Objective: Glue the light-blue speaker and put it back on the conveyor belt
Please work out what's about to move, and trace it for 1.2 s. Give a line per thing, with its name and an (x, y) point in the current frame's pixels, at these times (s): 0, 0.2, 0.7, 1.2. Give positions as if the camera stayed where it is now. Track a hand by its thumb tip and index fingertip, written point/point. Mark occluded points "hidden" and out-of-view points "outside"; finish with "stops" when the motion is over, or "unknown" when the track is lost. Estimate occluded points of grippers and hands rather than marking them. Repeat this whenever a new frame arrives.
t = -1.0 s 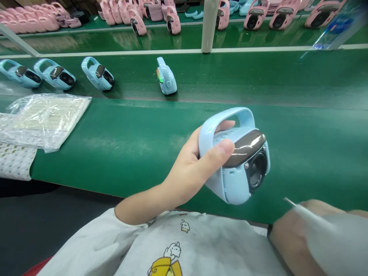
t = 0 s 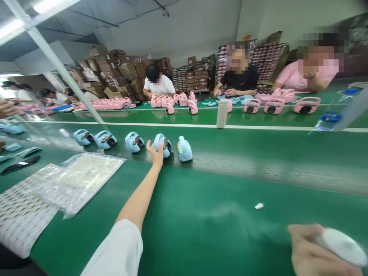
light-blue speaker: (163, 146) (167, 144) (177, 146) (177, 146)
white glue bottle: (342, 248) (324, 229) (332, 232) outside
light-blue speaker: (184, 150) (184, 150) (184, 150) (215, 201)
left hand: (162, 143)/(158, 139) (165, 144)/(159, 139) (182, 138)/(186, 140) (223, 188)/(210, 190)
right hand: (323, 241)/(324, 235) (328, 229)/(307, 218) (343, 225)/(308, 214) outside

